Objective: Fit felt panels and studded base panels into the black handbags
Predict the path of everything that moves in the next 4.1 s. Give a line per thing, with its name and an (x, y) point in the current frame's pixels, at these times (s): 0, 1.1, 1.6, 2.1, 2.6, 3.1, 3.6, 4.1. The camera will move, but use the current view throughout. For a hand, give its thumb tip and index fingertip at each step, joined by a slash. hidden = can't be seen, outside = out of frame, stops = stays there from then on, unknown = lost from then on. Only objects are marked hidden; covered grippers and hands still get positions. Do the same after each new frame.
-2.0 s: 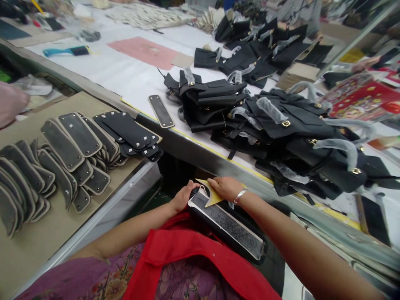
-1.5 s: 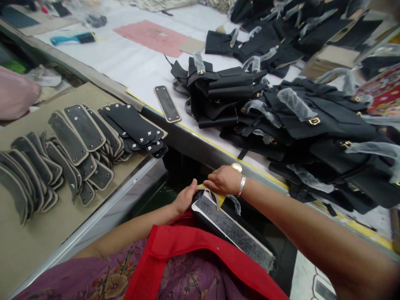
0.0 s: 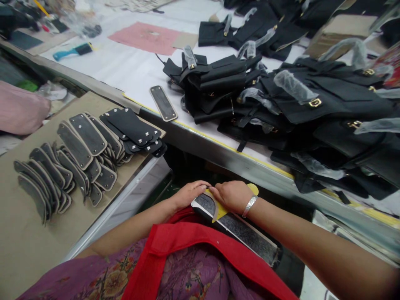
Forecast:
black handbag with grey felt base: (234, 227) (237, 222) (232, 227) (225, 220) (229, 224) (231, 233) (232, 222) (240, 217)
yellow plastic scraper tool: (223, 207) (228, 206) (231, 215) (243, 202) (228, 248) (189, 231) (182, 215) (193, 207)
left hand: (207, 188)/(211, 189) (213, 186)/(215, 187) (214, 195)/(213, 188) (195, 179)/(200, 179) (192, 177)/(206, 180) (183, 175)/(205, 183) (190, 173)/(207, 180) (204, 174)/(211, 181)
right hand: (210, 190)/(218, 194) (216, 186)/(225, 195) (220, 195)/(228, 201) (244, 183)/(235, 205) (218, 235)/(219, 236) (190, 217)/(188, 221) (186, 206)/(181, 208) (196, 203)/(188, 207)

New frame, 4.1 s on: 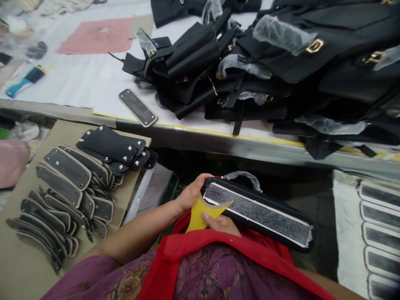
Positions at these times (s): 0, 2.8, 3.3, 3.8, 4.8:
black handbag with grey felt base: (258, 214) (255, 223) (245, 221) (236, 220) (252, 227)
yellow plastic scraper tool: (201, 217) hidden outside outside outside
left hand: (202, 175)/(213, 179) (208, 213)/(206, 183) unknown

